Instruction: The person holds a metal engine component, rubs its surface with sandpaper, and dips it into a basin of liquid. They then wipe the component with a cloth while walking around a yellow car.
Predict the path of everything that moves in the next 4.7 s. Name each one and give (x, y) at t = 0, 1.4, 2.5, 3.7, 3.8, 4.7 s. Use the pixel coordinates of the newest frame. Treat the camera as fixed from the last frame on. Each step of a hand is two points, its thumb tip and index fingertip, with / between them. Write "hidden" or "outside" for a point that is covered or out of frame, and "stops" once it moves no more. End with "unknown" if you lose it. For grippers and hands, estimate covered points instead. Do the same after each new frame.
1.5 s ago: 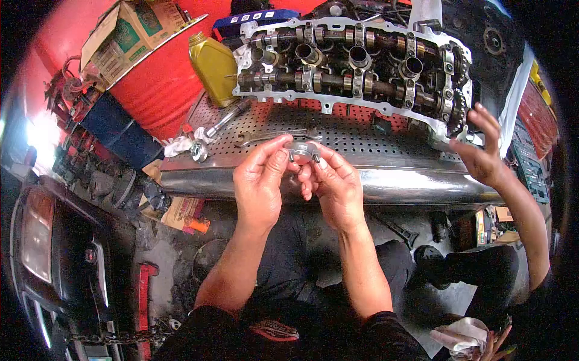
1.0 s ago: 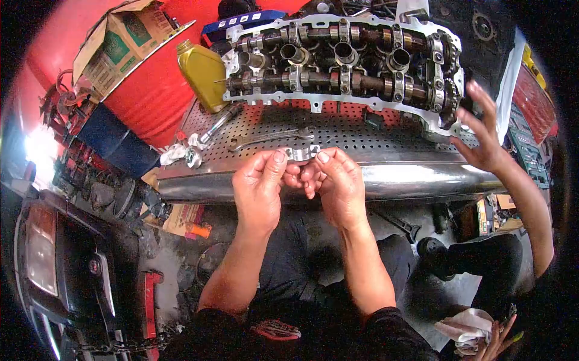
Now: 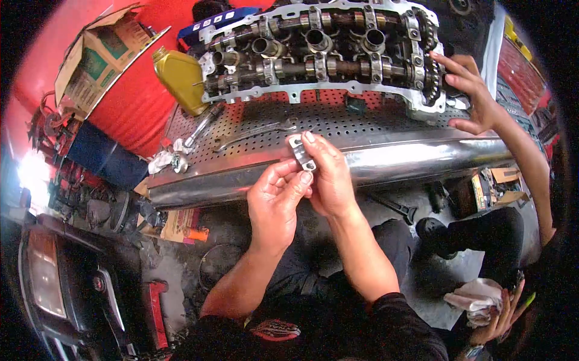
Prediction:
small metal camshaft bearing cap: (301, 153) (292, 152) (290, 134) (285, 136) (280, 138) (271, 140)
left hand: (304, 175)/(301, 160) (294, 176)/(296, 169) (279, 143)/(268, 120) (277, 146)/(265, 124) (273, 145)/(261, 124) (266, 145)/(254, 127)
right hand: (309, 136)/(292, 142) (305, 122)/(275, 142) (317, 95)/(268, 125) (313, 99)/(265, 134) (308, 99)/(259, 133) (295, 102)/(256, 137)

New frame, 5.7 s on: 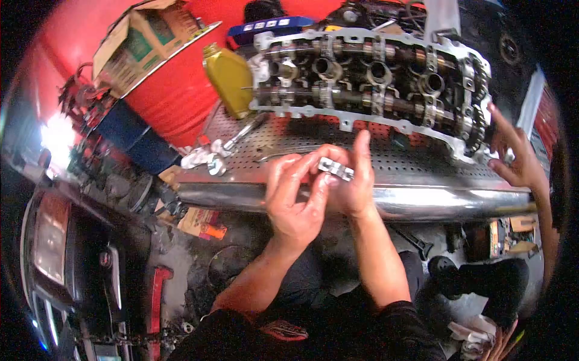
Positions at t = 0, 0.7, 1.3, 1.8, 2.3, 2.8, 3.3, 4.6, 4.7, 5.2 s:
small metal camshaft bearing cap: (336, 169) (318, 189) (322, 200) (323, 200) (321, 199) (317, 197) hidden (364, 240) (371, 240) (379, 249)
left hand: (322, 177)/(313, 154) (214, 174)/(205, 160) (497, 78)/(483, 25) (489, 96)/(476, 47) (485, 92)/(472, 56) (495, 79)/(475, 50) (487, 63)/(471, 35) (189, 161)/(188, 144) (243, 162)/(244, 142) (400, 152)/(393, 149)
right hand: (371, 133)/(312, 165) (345, 156)/(299, 184) (340, 179)/(305, 194) (341, 178)/(305, 196) (340, 176)/(304, 192) (337, 175)/(303, 189) (324, 197)/(315, 178) (389, 217)/(349, 227) (396, 218)/(356, 230) (405, 231)/(367, 243)

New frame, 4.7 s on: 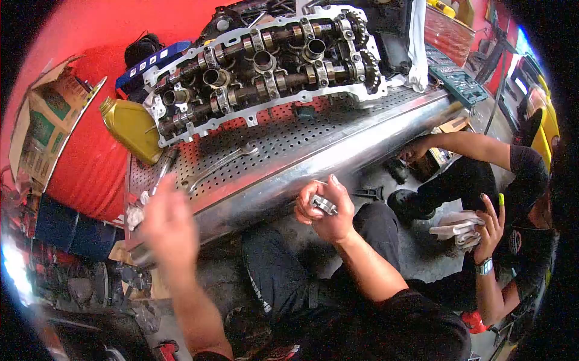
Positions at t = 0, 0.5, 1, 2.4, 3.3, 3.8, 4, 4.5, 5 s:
small metal camshaft bearing cap: (324, 205) (336, 210) (314, 221) outside outside outside outside outside hidden
left hand: (175, 196)/(167, 177) (309, 121)/(302, 122) (300, 138)/(296, 130) (350, 140)/(379, 128) (497, 333)/(496, 325) (500, 328)/(499, 324) (489, 349)/(488, 344) (479, 315)/(478, 307) outside
right hand: (335, 175)/(306, 203) (349, 182)/(322, 211) (325, 192)/(300, 222) outside outside outside outside outside outside

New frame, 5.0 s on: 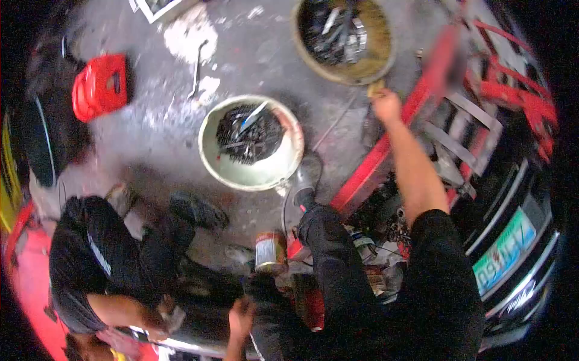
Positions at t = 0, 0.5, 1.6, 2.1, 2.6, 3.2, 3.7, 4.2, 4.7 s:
yellow-backed grey sandpaper sheet: (375, 88) (383, 90) (262, 204) (250, 212) (244, 232) (208, 298) outside outside outside
narrow yellow sandpaper strip: hidden hidden hidden hidden hidden (249, 331) (178, 327) (181, 338) (171, 349)
left hand: (252, 303)/(248, 299) (245, 175)/(245, 177) (251, 212)/(242, 204) (239, 200)/(238, 197) (244, 219)/(242, 212) (196, 282)/(198, 280) outside/(205, 360) outside outside
right hand: (374, 97)/(378, 94) (383, 91)/(387, 91) (273, 208)/(276, 199) (268, 207)/(270, 192) (251, 222)/(250, 215) (256, 328)/(254, 324) (185, 331)/(185, 325) (181, 342)/(178, 337) (174, 353)/(166, 349)

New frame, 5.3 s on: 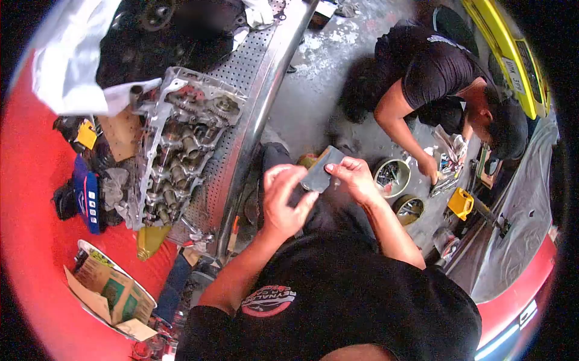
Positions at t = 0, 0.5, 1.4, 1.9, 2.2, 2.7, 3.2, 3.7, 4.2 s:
small metal camshaft bearing cap: (336, 182) hidden hidden hidden hidden hidden hidden (367, 166) (368, 180)
yellow-backed grey sandpaper sheet: (321, 170) (320, 102) (317, 124) (313, 136) (301, 130) (296, 136) (290, 134) (395, 172) hidden
left hand: (313, 189)/(310, 174) (314, 106)/(315, 99) (317, 130)/(311, 117) (315, 135)/(316, 129) (303, 129)/(301, 124) (299, 135)/(296, 131) (292, 133)/(289, 129) (393, 171)/(398, 171) (400, 177)/(401, 180)
right hand: (328, 165)/(331, 172) (326, 103)/(322, 100) (322, 132)/(326, 121) (378, 162)/(378, 160) (376, 175)/(376, 175) (373, 174)/(376, 173) (371, 172)/(375, 171) (366, 170)/(368, 167) (365, 181)/(372, 180)

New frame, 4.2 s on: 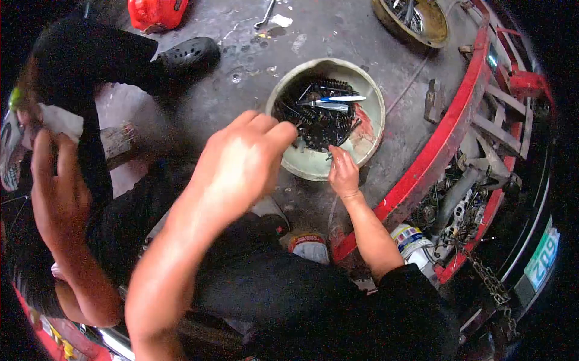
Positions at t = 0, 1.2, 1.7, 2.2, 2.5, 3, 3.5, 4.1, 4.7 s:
small metal camshaft bearing cap: (331, 155) (334, 125) (315, 123) hidden hidden hidden hidden hidden hidden
yellow-backed grey sandpaper sheet: hidden hidden (308, 124) hidden hidden hidden hidden hidden (192, 308)
left hand: (270, 157)/(286, 139) (311, 125)/(311, 123) (303, 133)/(304, 121) (298, 139)/(297, 136) (309, 130)/(311, 122) (306, 153)/(308, 145) (246, 213)/(246, 199) (277, 182)/(282, 161) (197, 311)/(188, 306)
right hand: (335, 162)/(332, 146) (334, 128)/(334, 117) (315, 125)/(314, 116) (335, 126)/(328, 117) (337, 122)/(331, 108) (337, 131)/(330, 117) (316, 130)/(311, 117) (316, 137)/(311, 112) (341, 136)/(336, 117)

